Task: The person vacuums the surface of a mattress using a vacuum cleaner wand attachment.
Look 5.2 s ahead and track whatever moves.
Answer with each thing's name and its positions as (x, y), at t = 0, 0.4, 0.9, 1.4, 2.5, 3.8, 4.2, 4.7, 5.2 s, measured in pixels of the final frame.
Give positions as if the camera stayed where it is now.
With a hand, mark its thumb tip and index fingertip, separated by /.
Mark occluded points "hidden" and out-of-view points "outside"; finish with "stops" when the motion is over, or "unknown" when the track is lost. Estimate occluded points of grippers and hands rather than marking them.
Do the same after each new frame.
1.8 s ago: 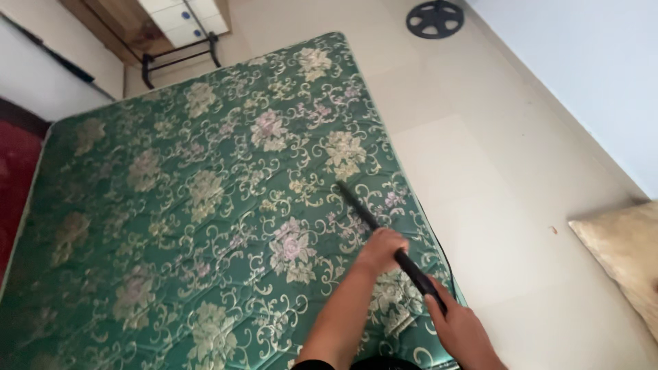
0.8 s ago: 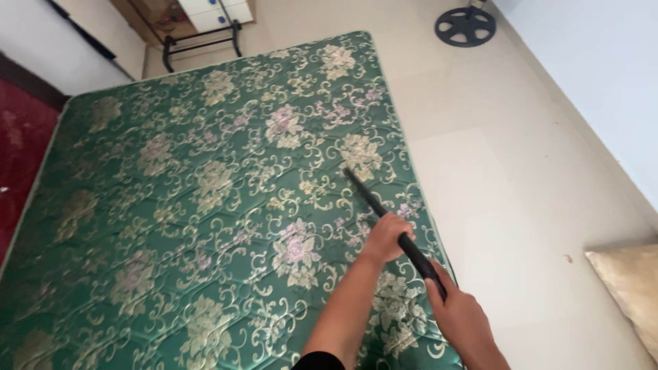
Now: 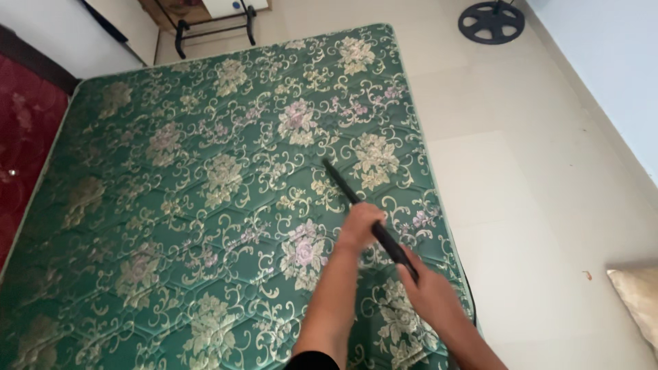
black vacuum cleaner wand: (370, 220) (370, 207) (405, 203) (347, 206) (396, 248) (400, 321) (331, 332) (389, 345) (444, 359)
left hand: (382, 227)/(381, 226) (382, 212)/(380, 209) (414, 209)/(413, 207) (357, 212)/(356, 209) (406, 255)/(405, 253) (417, 330)/(415, 328) (351, 328)/(349, 329) (407, 353)/(404, 351) (455, 368)/(453, 366)
right hand: (401, 268)/(404, 245) (401, 251)/(406, 231) (437, 241)/(441, 224) (385, 237)/(387, 219) (431, 305)/(438, 282) outside outside outside outside

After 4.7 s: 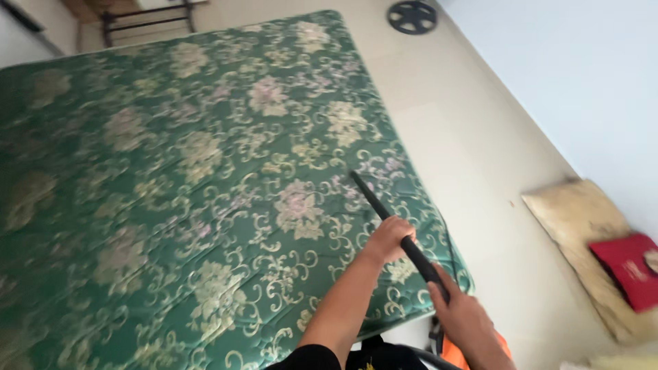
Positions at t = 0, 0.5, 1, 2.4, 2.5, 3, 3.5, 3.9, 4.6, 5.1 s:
black vacuum cleaner wand: (399, 234) (441, 236) (369, 225) (384, 252) (364, 256) (304, 279) (389, 264) (445, 266) (398, 308) (476, 274)
left hand: (411, 244)/(408, 241) (446, 248)/(445, 246) (378, 231)/(377, 230) (395, 262)/(395, 259) (376, 262)/(376, 261) (322, 275)/(320, 275) (402, 264)/(400, 264) (452, 269)/(451, 269) (406, 298)/(402, 302) (482, 271)/(478, 272)
right hand: (430, 287)/(437, 263) (480, 289)/(483, 272) (407, 268)/(408, 246) (418, 309)/(424, 284) (404, 310)/(408, 286) (344, 327)/(345, 296) (427, 318)/(430, 291) (498, 322)/(495, 297) (463, 354)/(448, 321) (534, 330)/(525, 298)

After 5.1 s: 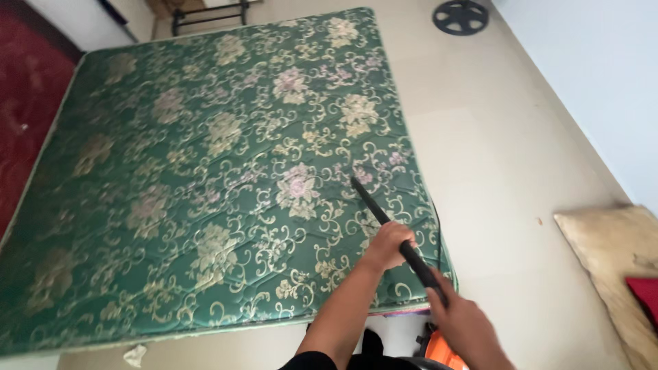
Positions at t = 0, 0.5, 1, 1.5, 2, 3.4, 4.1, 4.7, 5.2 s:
black vacuum cleaner wand: (400, 242) (413, 250) (342, 248) (388, 249) (442, 263) (382, 246) (396, 243) (320, 229) (366, 215)
left hand: (415, 244)/(410, 244) (420, 261)/(419, 258) (352, 252)/(350, 250) (402, 250)/(396, 251) (452, 271)/(451, 270) (393, 249)/(389, 249) (404, 248)/(404, 247) (335, 232)/(332, 232) (377, 225)/(376, 223)
right hand: (430, 291)/(435, 266) (450, 305)/(453, 281) (379, 286)/(378, 264) (426, 296)/(427, 272) (476, 318)/(482, 296) (420, 291)/(421, 268) (433, 286)/(434, 267) (352, 266)/(356, 246) (391, 256)/(401, 242)

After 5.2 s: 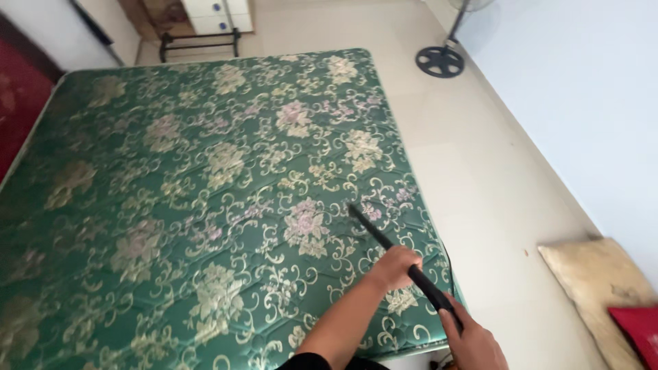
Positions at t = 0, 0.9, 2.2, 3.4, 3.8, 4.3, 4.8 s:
black vacuum cleaner wand: (406, 264) (310, 256) (302, 240) (383, 217) (344, 206) (351, 208) (418, 213)
left hand: (416, 273)/(415, 272) (325, 263)/(323, 260) (320, 248)/(319, 244) (391, 229)/(389, 223) (352, 215)/(351, 212) (360, 218)/(358, 213) (427, 222)/(424, 220)
right hand: (444, 312)/(448, 294) (337, 299)/(343, 277) (327, 277)/(332, 258) (422, 245)/(423, 233) (382, 230)/(382, 218) (397, 228)/(394, 215) (455, 251)/(457, 234)

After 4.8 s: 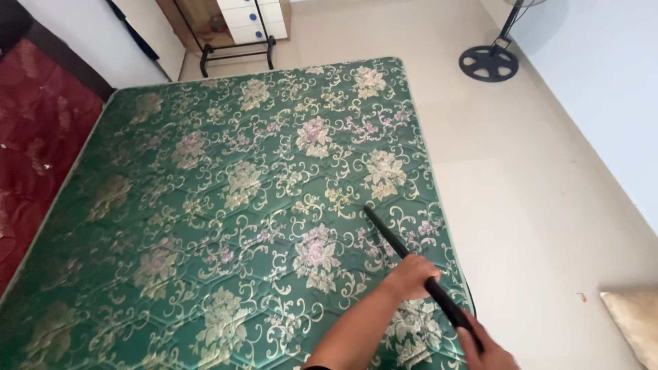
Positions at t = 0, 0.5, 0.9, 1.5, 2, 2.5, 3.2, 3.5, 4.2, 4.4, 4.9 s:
black vacuum cleaner wand: (423, 275) (375, 268) (323, 268) (409, 268) (392, 280) (330, 302) (384, 329) (372, 336) (265, 317) (273, 319) (341, 325)
left hand: (433, 286)/(430, 284) (384, 275)/(383, 273) (334, 274)/(333, 270) (419, 274)/(417, 273) (400, 287)/(400, 285) (347, 306)/(342, 302) (395, 344)/(392, 340) (384, 349)/(383, 347) (294, 318)/(289, 317) (300, 317)/(296, 317) (360, 326)/(358, 326)
right hand: (460, 330)/(466, 308) (410, 311)/(413, 288) (367, 291)/(364, 274) (453, 318)/(456, 298) (432, 329)/(432, 305) (376, 344)/(374, 319) outside outside outside/(291, 349) outside/(304, 349) outside/(372, 365)

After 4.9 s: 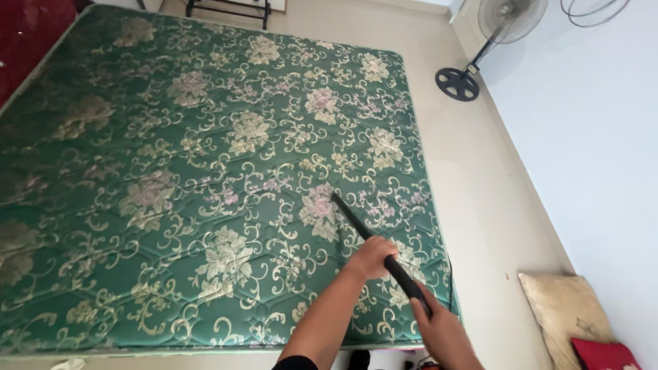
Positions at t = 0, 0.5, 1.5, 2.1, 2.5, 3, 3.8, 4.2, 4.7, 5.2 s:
black vacuum cleaner wand: (382, 254) (437, 256) (454, 216) (421, 201) (406, 200) (394, 199) (405, 196) (375, 195) (347, 189) (414, 216)
left hand: (391, 260)/(390, 260) (445, 267)/(444, 266) (452, 226)/(453, 224) (417, 213)/(418, 208) (402, 209)/(403, 205) (391, 211)/(391, 207) (416, 207)/(413, 206) (382, 206)/(380, 204) (358, 198)/(356, 197) (421, 226)/(421, 225)
right hand: (414, 300)/(421, 281) (471, 303)/(476, 289) (494, 254)/(492, 242) (469, 230)/(462, 219) (452, 230)/(445, 214) (443, 225)/(435, 210) (429, 232)/(437, 220) (402, 229)/(408, 219) (383, 222)/(386, 208) (439, 253)/(446, 239)

